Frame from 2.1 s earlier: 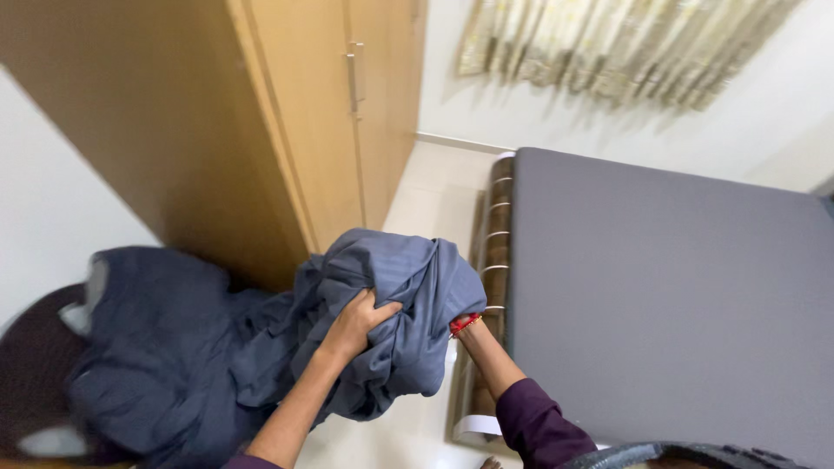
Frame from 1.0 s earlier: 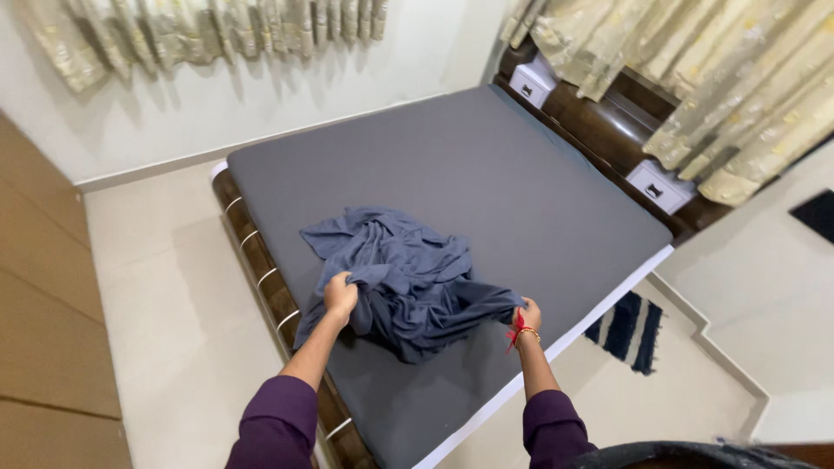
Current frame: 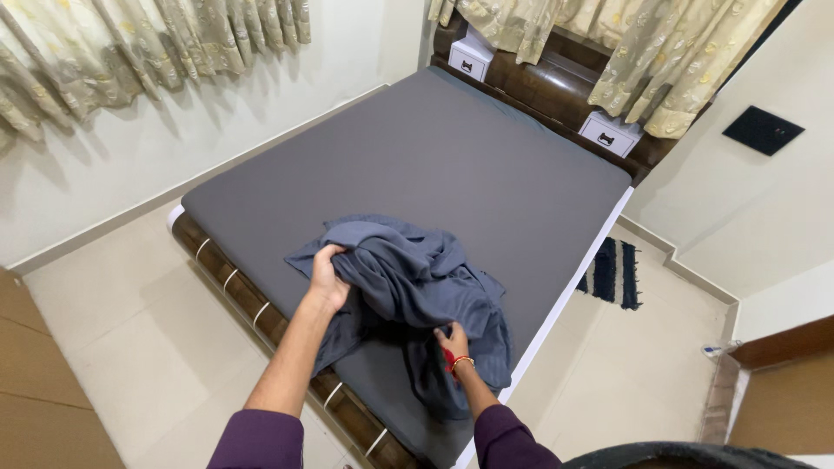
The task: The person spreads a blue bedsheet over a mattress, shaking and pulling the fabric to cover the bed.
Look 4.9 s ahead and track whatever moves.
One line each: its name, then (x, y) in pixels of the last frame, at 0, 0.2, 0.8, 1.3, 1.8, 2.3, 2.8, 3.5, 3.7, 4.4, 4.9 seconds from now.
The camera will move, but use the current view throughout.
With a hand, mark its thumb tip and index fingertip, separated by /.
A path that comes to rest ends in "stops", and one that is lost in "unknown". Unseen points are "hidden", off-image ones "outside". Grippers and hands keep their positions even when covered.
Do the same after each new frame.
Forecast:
blue striped bedsheet: (404, 287) (395, 294) (397, 312) (380, 307) (376, 314) (387, 307) (379, 313) (381, 320) stops
left hand: (342, 244)/(353, 238) (342, 267)/(297, 244) (378, 272)/(381, 275) (423, 342)/(394, 310) (435, 328)/(426, 319) (380, 261)/(391, 257) (389, 305)/(363, 291) (388, 316)/(393, 316) (397, 354)/(394, 355) (360, 336)/(366, 329) (283, 292)/(292, 279)
right hand: (429, 321)/(440, 313) (452, 297)/(450, 293) (431, 356)/(435, 343) (460, 291)/(454, 277) (465, 289)/(464, 268) (443, 326)/(444, 326) (433, 308)/(430, 290) (403, 330)/(402, 297) (417, 304)/(412, 299) (426, 365)/(437, 363) (472, 336)/(475, 323)

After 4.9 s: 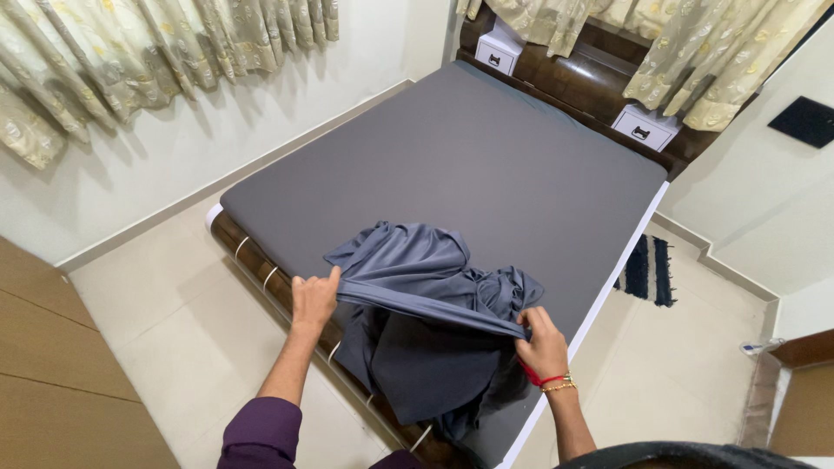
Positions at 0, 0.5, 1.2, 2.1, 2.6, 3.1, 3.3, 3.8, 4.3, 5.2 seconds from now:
blue striped bedsheet: (430, 317) (435, 312) (425, 279) (423, 267) (449, 276) (488, 226) (513, 206) (498, 256) (490, 253) (493, 264)
left hand: (327, 285)/(336, 273) (276, 278)/(283, 265) (366, 256)/(370, 246) (337, 193)/(339, 194) (324, 219)/(328, 218) (454, 138)/(457, 124) (478, 130)/(474, 102) (428, 264)/(430, 240) (443, 279)/(445, 256) (436, 236)/(436, 236)
right hand: (519, 332)/(522, 320) (581, 323)/(582, 321) (378, 294)/(390, 270) (485, 246)/(482, 251) (496, 331)/(500, 318) (568, 177)/(583, 174) (574, 165)/(611, 159) (473, 296)/(497, 305) (556, 285)/(555, 278) (501, 334)/(512, 335)

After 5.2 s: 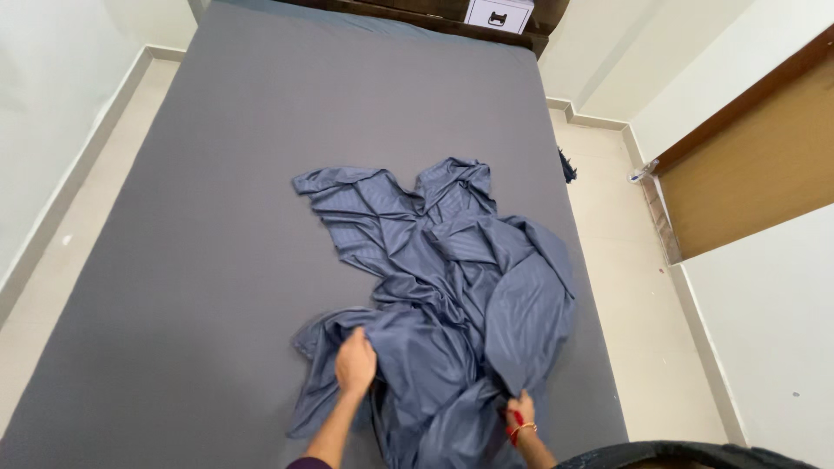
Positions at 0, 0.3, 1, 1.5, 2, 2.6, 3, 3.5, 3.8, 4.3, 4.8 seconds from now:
blue striped bedsheet: (443, 313) (414, 315) (392, 288) (382, 289) (365, 271) (284, 180) (297, 216) (294, 218) (291, 230) (289, 256) (315, 272)
left hand: (363, 337)/(359, 331) (204, 301)/(202, 299) (242, 378)/(254, 330) (262, 358)/(289, 323) (212, 306)/(218, 282) (154, 268)/(160, 243) (162, 270)/(148, 258) (235, 374)/(226, 339) (216, 379)/(212, 360) (169, 292)/(196, 292) (236, 344)/(201, 327)
right hand: (509, 383)/(512, 368) (486, 315)/(515, 300) (426, 377)/(428, 359) (439, 345)/(443, 332) (397, 238)/(401, 224) (415, 166)/(414, 137) (414, 202)/(417, 192) (353, 315)/(348, 307) (347, 288)/(345, 290) (263, 375)/(268, 334) (307, 302)/(296, 305)

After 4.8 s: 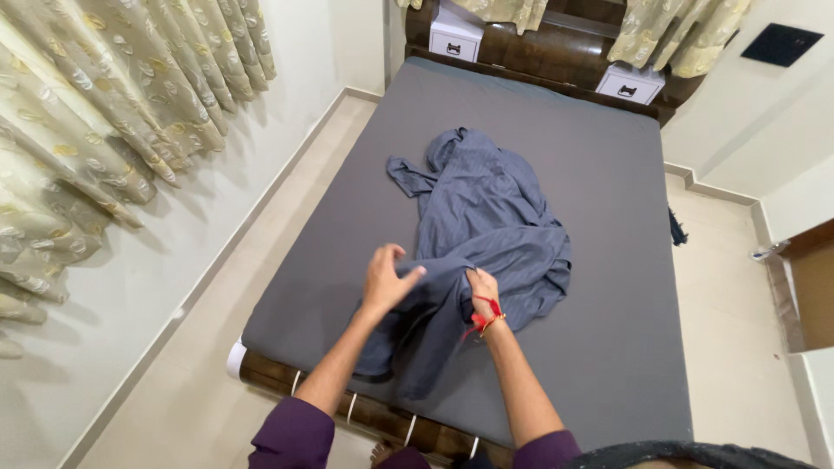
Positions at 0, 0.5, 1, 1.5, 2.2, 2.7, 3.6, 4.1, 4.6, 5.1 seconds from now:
blue striped bedsheet: (476, 248) (496, 245) (511, 243) (497, 233) (471, 244) (456, 245) (496, 254) (496, 248) (470, 244) (531, 211)
left hand: (421, 274)/(401, 257) (433, 245)/(448, 251) (433, 235)/(416, 231) (422, 265)/(428, 269) (395, 268)/(392, 262) (282, 241)/(285, 236) (445, 256)/(436, 261) (436, 251)/(409, 257) (321, 213)/(311, 221) (525, 247)/(515, 211)
right hand: (464, 269)/(454, 270) (512, 257)/(517, 248) (481, 287)/(477, 286) (455, 293)/(452, 292) (439, 273)/(450, 267) (544, 293)/(545, 279) (580, 307)/(579, 303) (451, 286)/(461, 270) (581, 270)/(584, 268) (570, 223)/(568, 230)

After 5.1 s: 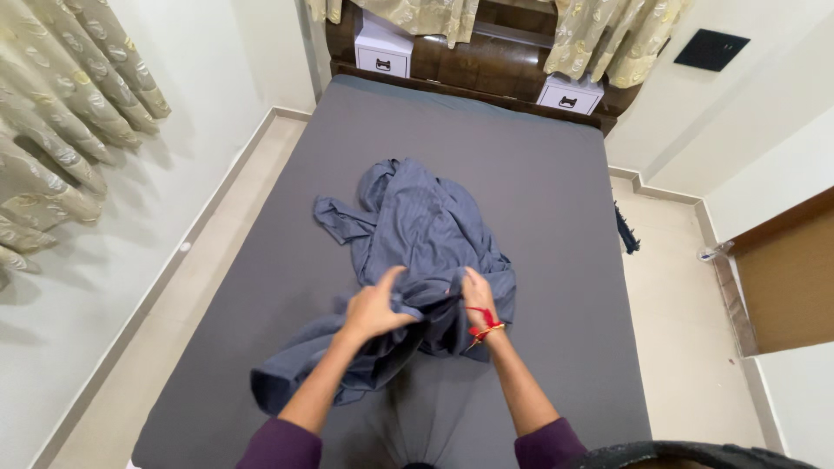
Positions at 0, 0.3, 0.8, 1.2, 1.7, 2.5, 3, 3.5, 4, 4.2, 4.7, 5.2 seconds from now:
blue striped bedsheet: (417, 267) (428, 259) (400, 267) (378, 273) (395, 278) (404, 263) (365, 270) (360, 274) (389, 275) (391, 277) (411, 281) (418, 303)
left hand: (405, 317)/(395, 272) (421, 280)/(415, 278) (287, 265)/(289, 271) (118, 282)/(132, 289) (277, 291)/(255, 288) (271, 263)/(262, 256) (241, 269)/(237, 260) (173, 280)/(172, 284) (210, 314)/(198, 313) (237, 310)/(222, 303) (292, 324)/(284, 314) (360, 361)/(344, 336)
right hand: (463, 275)/(463, 281) (440, 290)/(450, 268) (485, 281)/(485, 263) (531, 267)/(538, 251) (500, 257)/(492, 241) (499, 280)/(507, 267) (418, 312)/(423, 293) (419, 261)/(419, 263) (481, 260)/(493, 268) (480, 264)/(496, 278) (475, 316)/(484, 305) (467, 289)/(478, 284)

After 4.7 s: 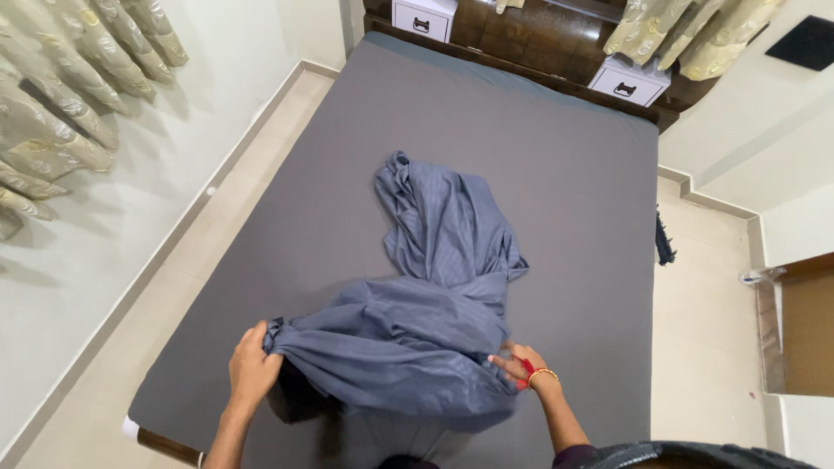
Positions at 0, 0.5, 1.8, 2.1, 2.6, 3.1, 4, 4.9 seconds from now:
blue striped bedsheet: (424, 306) (430, 319) (403, 321) (428, 319) (434, 308) (434, 318) (452, 248) (442, 231)
left hand: (279, 340)/(273, 325) (349, 386)/(340, 351) (345, 337)/(339, 323) (361, 285)/(347, 268) (390, 285)/(398, 244) (374, 329)/(375, 319) (379, 305)/(372, 294) (352, 320)/(337, 292)
right hand: (490, 356)/(504, 341) (488, 317)/(502, 312) (527, 287)/(516, 273) (567, 299)/(579, 314) (464, 367)/(500, 339) (500, 315)/(509, 316) (458, 330)/(495, 327) (468, 311)/(495, 305)

